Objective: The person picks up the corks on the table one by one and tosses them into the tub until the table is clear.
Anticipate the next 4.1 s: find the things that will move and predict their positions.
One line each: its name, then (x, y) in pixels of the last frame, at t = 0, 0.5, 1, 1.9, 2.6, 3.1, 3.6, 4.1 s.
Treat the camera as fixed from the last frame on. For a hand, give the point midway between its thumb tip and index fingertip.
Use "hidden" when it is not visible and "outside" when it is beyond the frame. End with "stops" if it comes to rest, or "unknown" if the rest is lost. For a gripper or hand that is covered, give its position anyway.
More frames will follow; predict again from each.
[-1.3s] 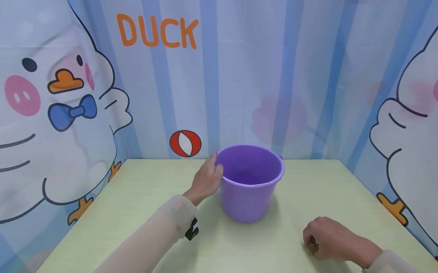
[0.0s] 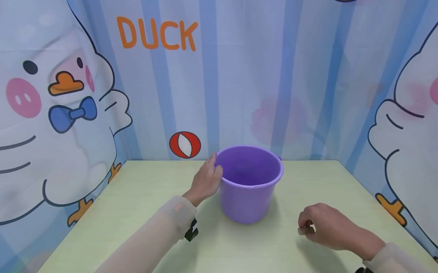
small tan cork: (305, 231) (300, 219) (296, 207) (291, 187) (282, 172) (273, 166) (267, 165) hidden
right hand: (295, 227) (291, 216) (287, 206) (283, 186) (275, 171) (267, 167) (261, 166) unknown

